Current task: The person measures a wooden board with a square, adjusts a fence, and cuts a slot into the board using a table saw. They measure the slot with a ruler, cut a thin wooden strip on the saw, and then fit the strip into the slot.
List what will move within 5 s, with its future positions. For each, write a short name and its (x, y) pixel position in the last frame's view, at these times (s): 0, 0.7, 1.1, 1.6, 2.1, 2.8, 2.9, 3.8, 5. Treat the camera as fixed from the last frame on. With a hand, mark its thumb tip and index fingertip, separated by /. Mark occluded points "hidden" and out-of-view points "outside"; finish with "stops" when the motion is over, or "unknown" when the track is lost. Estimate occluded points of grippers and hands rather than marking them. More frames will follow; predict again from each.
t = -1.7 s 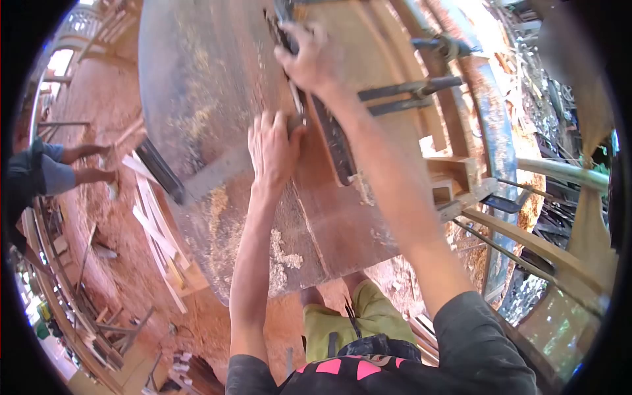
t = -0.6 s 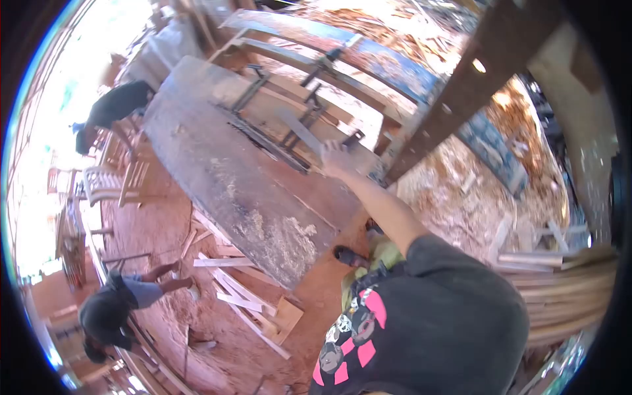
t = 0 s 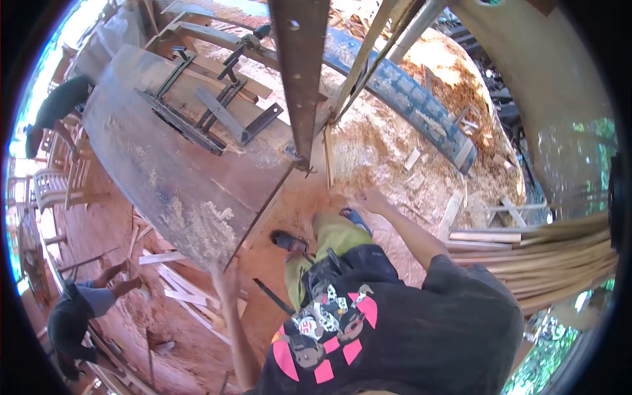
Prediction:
left hand: (240, 268)/(228, 257) (260, 212)/(242, 189) (258, 213)/(239, 197) (364, 284)/(347, 283) (384, 297)/(375, 298) (385, 340)/(384, 341) (379, 357)/(379, 357) outside outside
right hand: (359, 198)/(359, 196) (354, 138)/(352, 137) (351, 134)/(352, 137) (352, 129)/(349, 130) (384, 178)/(383, 173) (367, 213)/(367, 211) (361, 232)/(361, 228) (308, 339)/(305, 334) outside

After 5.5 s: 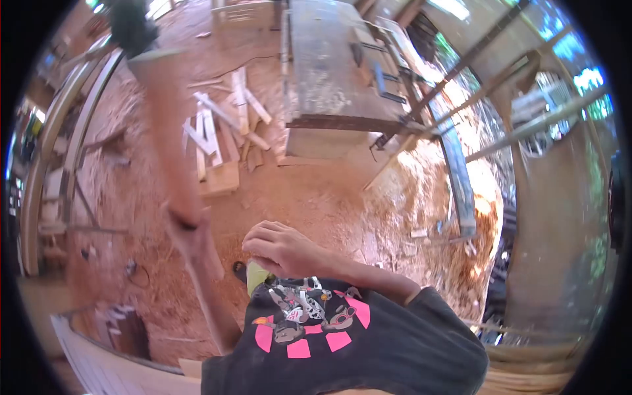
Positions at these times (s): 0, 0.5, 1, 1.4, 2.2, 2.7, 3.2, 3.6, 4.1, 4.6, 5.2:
metal try square with dark handle: (380, 83) (380, 83) (380, 83) (374, 78) (414, 85) (497, 73) (505, 66) (482, 47) (449, 26) stops
long reddish wooden board: (176, 158) (351, 124) (364, 67) (354, 68) (348, 78) (355, 87) (356, 86) (353, 80) (372, 74) stops
left hand: (202, 216)/(183, 202) (340, 167)/(353, 159) (346, 99)/(341, 84) (329, 84)/(317, 69) (329, 86)/(318, 71) (329, 83)/(317, 69) (329, 83)/(316, 70) (327, 95)/(315, 81) (361, 94)/(348, 82) (362, 93)/(356, 82) (361, 89)/(354, 77)
right hand: (257, 263)/(251, 250) (385, 211)/(397, 200) (372, 149)/(378, 149) (379, 87)/(386, 88) (407, 93)/(404, 93) (488, 89)/(482, 94) (498, 83)/(490, 84) (461, 112)/(461, 117) (376, 159)/(382, 158) stops

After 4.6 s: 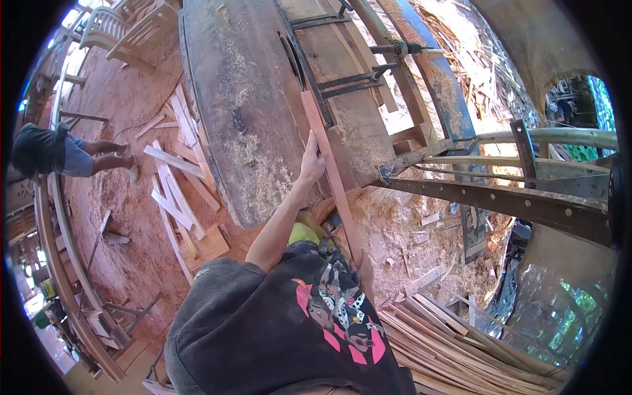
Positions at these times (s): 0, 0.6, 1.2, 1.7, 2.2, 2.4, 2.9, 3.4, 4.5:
metal try square with dark handle: (545, 172) (545, 172) (545, 172) (545, 172) (545, 172) (545, 172) (545, 172) hidden (482, 313)
long reddish wooden board: (330, 173) (329, 162) (333, 170) (352, 186) (329, 210) (318, 316) outside outside outside
left hand: (324, 152)/(312, 130) (322, 140)/(307, 119) (327, 152)/(313, 129) (353, 183)/(341, 153) (361, 290)/(348, 215) (263, 375)/(248, 270) unknown
right hand: (351, 262)/(362, 250) (355, 261)/(364, 247) (361, 267)/(370, 253) (374, 264)/(386, 254) (353, 246)/(355, 233) (422, 230)/(423, 222) (578, 165)/(599, 189) (607, 202)/(604, 205) (461, 384)/(533, 345)

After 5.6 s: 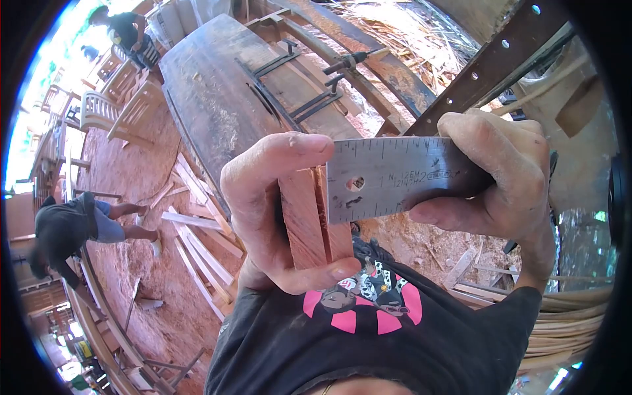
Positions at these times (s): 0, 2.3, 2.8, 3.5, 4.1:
metal try square with dark handle: (400, 178) (436, 57) stops
long reddish wooden board: (316, 217) (217, 151) (305, 193) (318, 173) (310, 162)
left hand: (355, 276)/(293, 142) (204, 168)/(215, 147) (276, 166)/(285, 172) (318, 176)/(302, 160) (309, 164)/(294, 149)
right hand: (410, 222)/(440, 130) (523, 82)/(538, 85) (362, 251)/(367, 229) (359, 239)/(366, 229) (353, 228)/(352, 212)

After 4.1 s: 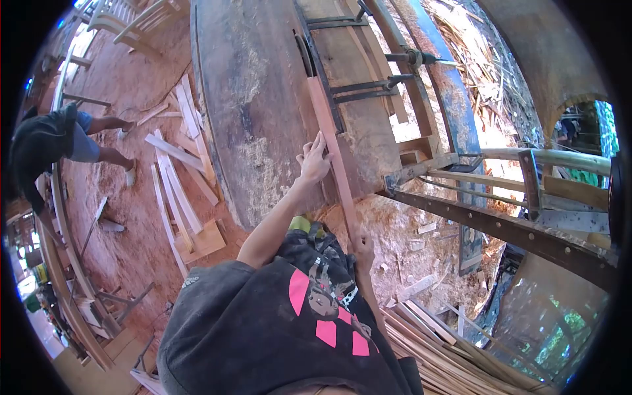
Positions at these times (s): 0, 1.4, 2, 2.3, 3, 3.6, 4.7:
long reddish wooden board: (333, 156) (325, 121) (319, 104) (318, 96) (315, 95) (315, 86) (309, 72)
right hand: (350, 243)/(356, 227) (342, 204)/(347, 183) (339, 185)/(343, 167) (336, 175)/(343, 159) (337, 178)/(348, 181) (334, 165)/(346, 166) (331, 158)/(338, 162)

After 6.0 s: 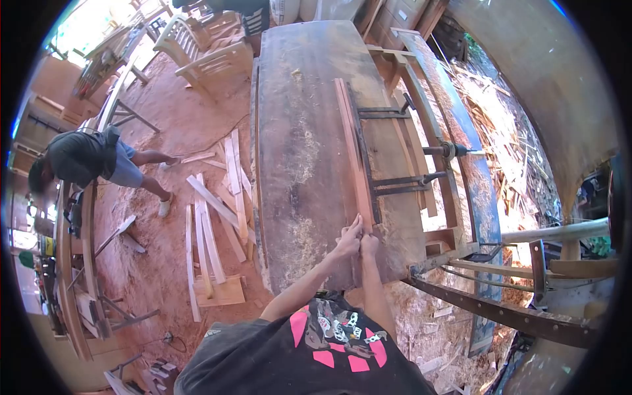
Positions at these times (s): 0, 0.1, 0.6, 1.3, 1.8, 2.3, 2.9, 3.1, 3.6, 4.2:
left hand: (357, 238)/(360, 215) (355, 236)/(360, 213) (349, 230)/(358, 207) (354, 228)/(359, 206) (357, 222)/(360, 208) (356, 217)/(360, 200) (356, 217)/(359, 201) (358, 218)/(359, 202) (359, 214)/(358, 198) (352, 227)/(355, 200)
right hand: (364, 230)/(360, 235) (365, 229)/(361, 234) (365, 218)/(358, 227) (364, 220)/(358, 225) (364, 220)/(360, 225) (361, 216)/(360, 220) (372, 220)/(379, 213) stops

